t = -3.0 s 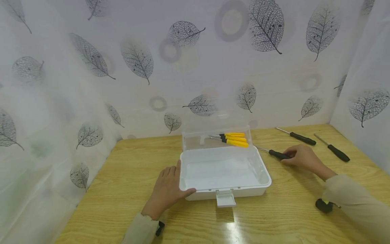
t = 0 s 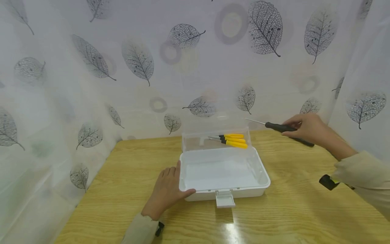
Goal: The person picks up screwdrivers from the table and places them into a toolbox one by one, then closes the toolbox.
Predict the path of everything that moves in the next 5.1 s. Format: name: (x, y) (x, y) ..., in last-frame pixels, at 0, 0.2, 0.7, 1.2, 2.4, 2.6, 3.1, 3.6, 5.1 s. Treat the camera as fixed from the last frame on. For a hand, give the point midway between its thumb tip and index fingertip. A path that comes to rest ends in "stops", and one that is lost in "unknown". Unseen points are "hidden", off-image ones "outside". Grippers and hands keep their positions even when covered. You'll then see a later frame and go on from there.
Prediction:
black-handled screwdriver: (271, 125) (267, 126) (255, 130) (245, 134) (234, 141) (233, 142) (230, 143) stops
right hand: (283, 131) (278, 131) (266, 135) (256, 139) (245, 144) (243, 145) stops

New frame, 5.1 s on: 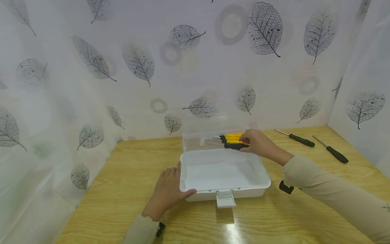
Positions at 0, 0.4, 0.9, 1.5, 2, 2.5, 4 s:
right hand: (241, 147) (242, 146) (251, 141) (274, 132) (294, 132) (309, 135) (333, 144)

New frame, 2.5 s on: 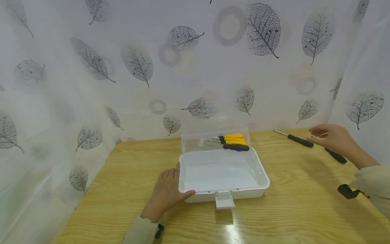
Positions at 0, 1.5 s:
right hand: (307, 135) (330, 144)

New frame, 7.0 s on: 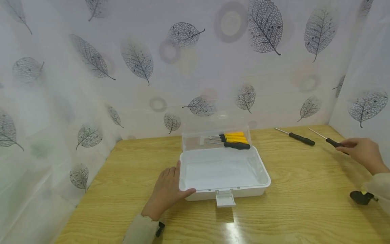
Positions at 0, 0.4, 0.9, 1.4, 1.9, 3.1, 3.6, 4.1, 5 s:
black-handled screwdriver: (331, 142) (326, 137) (313, 131) (299, 128) (280, 127) (245, 134) (236, 139) (232, 144) (231, 149)
right hand: (339, 147) (334, 142) (321, 136) (307, 133) (289, 131) (252, 137) (243, 142) (239, 147) (236, 150)

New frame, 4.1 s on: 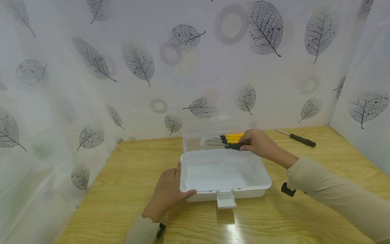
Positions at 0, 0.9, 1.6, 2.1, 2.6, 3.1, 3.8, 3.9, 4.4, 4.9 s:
right hand: (239, 148) (237, 151) (240, 152) (241, 152) (241, 152) (243, 151) (249, 142) (253, 139) (273, 127) (293, 123)

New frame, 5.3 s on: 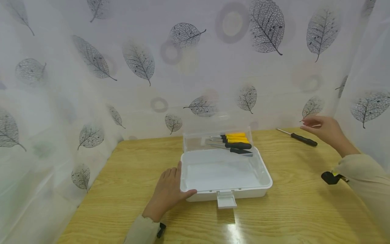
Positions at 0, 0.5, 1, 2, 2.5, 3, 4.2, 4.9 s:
right hand: (302, 125) (304, 128) (305, 132) (305, 139) (306, 141) (307, 143) (308, 143) (310, 140)

